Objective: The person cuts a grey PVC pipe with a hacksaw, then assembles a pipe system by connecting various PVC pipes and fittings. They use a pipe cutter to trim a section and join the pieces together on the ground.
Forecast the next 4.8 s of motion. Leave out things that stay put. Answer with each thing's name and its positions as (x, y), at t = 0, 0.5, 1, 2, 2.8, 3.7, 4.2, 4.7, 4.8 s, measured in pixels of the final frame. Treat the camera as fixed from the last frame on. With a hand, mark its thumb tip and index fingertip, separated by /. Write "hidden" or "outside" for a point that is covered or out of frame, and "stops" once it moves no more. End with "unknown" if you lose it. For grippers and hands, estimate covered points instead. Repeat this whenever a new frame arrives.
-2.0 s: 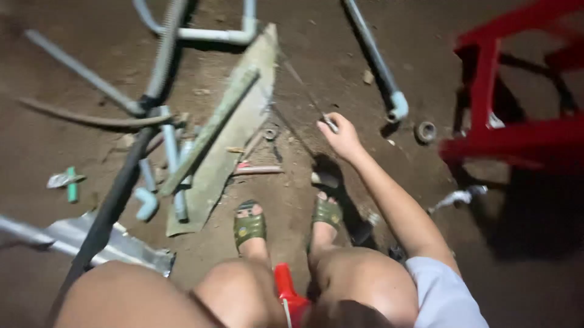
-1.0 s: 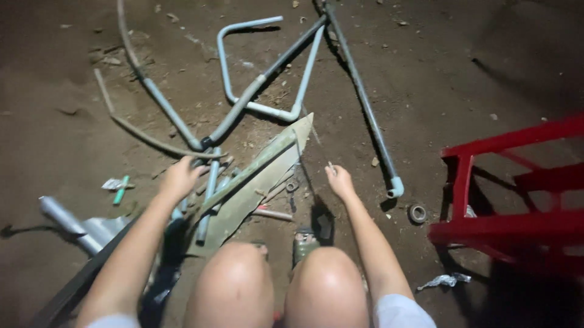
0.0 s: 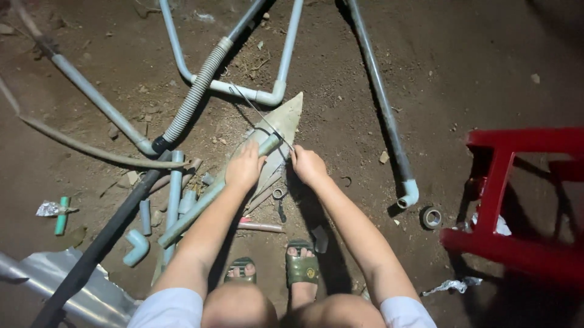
hacksaw: (266, 119) (284, 138) (271, 121) (292, 155) (298, 162) (279, 132) (305, 168) (279, 131) (297, 161)
straight grey PVC pipe: (219, 190) (218, 183) (218, 183) (213, 185) (213, 183) stops
right hand: (292, 153)/(294, 152) (312, 182)/(314, 183) (297, 161)/(299, 162) (317, 199)/(317, 201) (322, 202)/(324, 206) (303, 174)/(306, 178) (328, 209)/(329, 212) (303, 177)/(305, 180) (315, 201)/(319, 204)

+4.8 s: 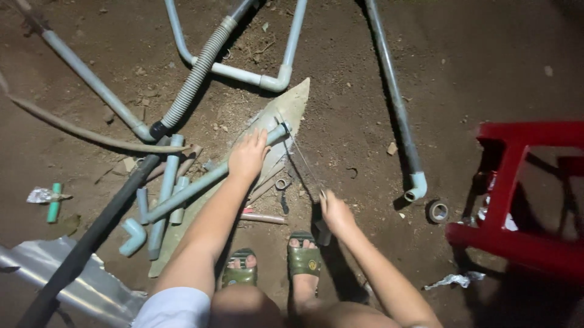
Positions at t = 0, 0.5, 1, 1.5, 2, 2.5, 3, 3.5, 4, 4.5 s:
hacksaw: (302, 156) (277, 110) (300, 147) (305, 153) (280, 114) (309, 162) (286, 123) (281, 114) (312, 166) (296, 141)
right hand: (321, 197)/(323, 199) (299, 153)/(303, 159) (321, 191)/(323, 197) (324, 200)/(324, 203) (305, 156)/(307, 162) (328, 204)/(330, 208) (307, 168)/(308, 174) (303, 161)/(306, 168) (331, 212)/(333, 214) (315, 190)/(319, 194)

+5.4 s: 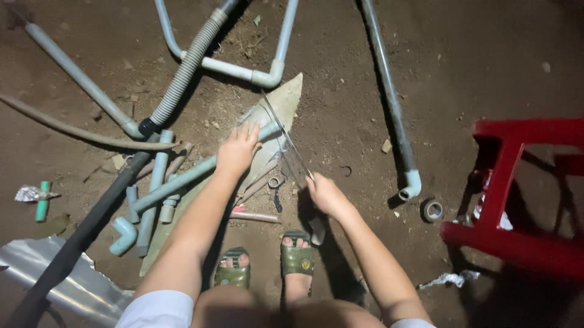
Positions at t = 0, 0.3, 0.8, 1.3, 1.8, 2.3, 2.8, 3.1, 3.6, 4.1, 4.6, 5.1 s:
hacksaw: (287, 137) (264, 118) (266, 104) (298, 156) (290, 141) (274, 115) (292, 146) (271, 112) (287, 141) (285, 134) (299, 158) (275, 122)
left hand: (261, 144)/(258, 125) (258, 142)/(254, 122) (257, 141)/(248, 125) (260, 142)/(246, 130) (260, 141)/(246, 131) (260, 141)/(246, 130) (259, 140)/(246, 130) (258, 142)/(245, 129) (257, 141)/(245, 128) (260, 144)/(249, 131) stops
right hand: (308, 180)/(312, 187) (288, 160)/(294, 168) (288, 150)/(294, 157) (317, 199)/(322, 204) (311, 187)/(315, 191) (297, 164)/(300, 167) (315, 192)/(317, 196) (294, 161)/(296, 167) (311, 179)/(314, 184) (308, 183)/(310, 186) (321, 197)/(325, 204) (298, 169)/(303, 177)

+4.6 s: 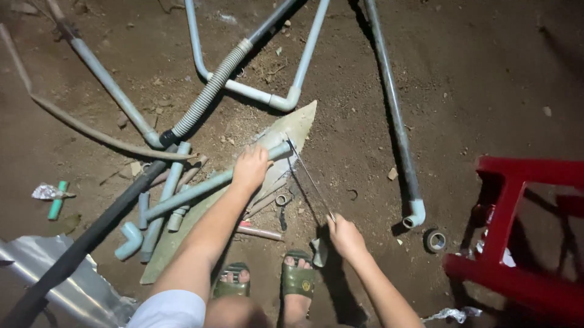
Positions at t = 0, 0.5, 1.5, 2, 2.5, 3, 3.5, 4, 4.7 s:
hacksaw: (310, 178) (291, 140) (292, 137) (308, 180) (288, 136) (311, 188) (289, 135) (311, 185) (299, 156)
right hand: (328, 219)/(332, 226) (309, 188)/(312, 196) (307, 186)/(309, 190) (324, 227)/(324, 231) (305, 181)/(307, 187) (326, 236)/(327, 241) (308, 183)/(308, 189) (325, 229)/(324, 235) (314, 202)/(314, 205)

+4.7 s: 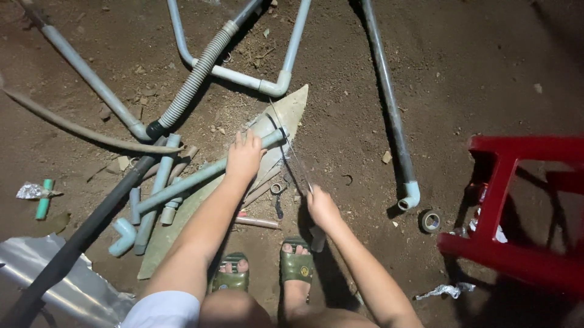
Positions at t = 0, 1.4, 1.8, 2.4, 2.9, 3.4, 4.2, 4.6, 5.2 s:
hacksaw: (291, 147) (282, 133) (298, 162) (284, 132) (291, 155) (293, 159) (284, 131) (289, 147) (285, 139)
right hand: (308, 193)/(308, 195) (299, 180)/(300, 184) (313, 207)/(314, 211) (300, 175)/(303, 180) (304, 197)/(304, 203) (309, 204)/(310, 209) (301, 177)/(304, 182) (307, 193)/(309, 197) (307, 187)/(309, 193)

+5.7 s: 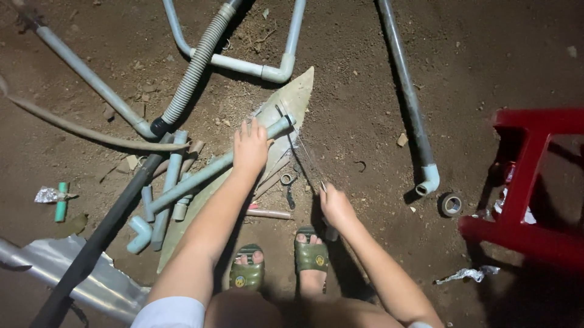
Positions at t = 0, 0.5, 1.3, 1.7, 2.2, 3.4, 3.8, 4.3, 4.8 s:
hacksaw: (303, 146) (288, 115) (291, 120) (297, 131) (308, 158) (301, 140) (288, 116) (309, 151) (309, 154)
right hand: (321, 190)/(323, 195) (309, 162)/(313, 169) (313, 171)/(316, 176) (317, 175)/(319, 181) (329, 206)/(331, 209) (322, 186)/(322, 188) (310, 164)/(311, 167) (330, 196)/(330, 199) (327, 198)/(328, 200)

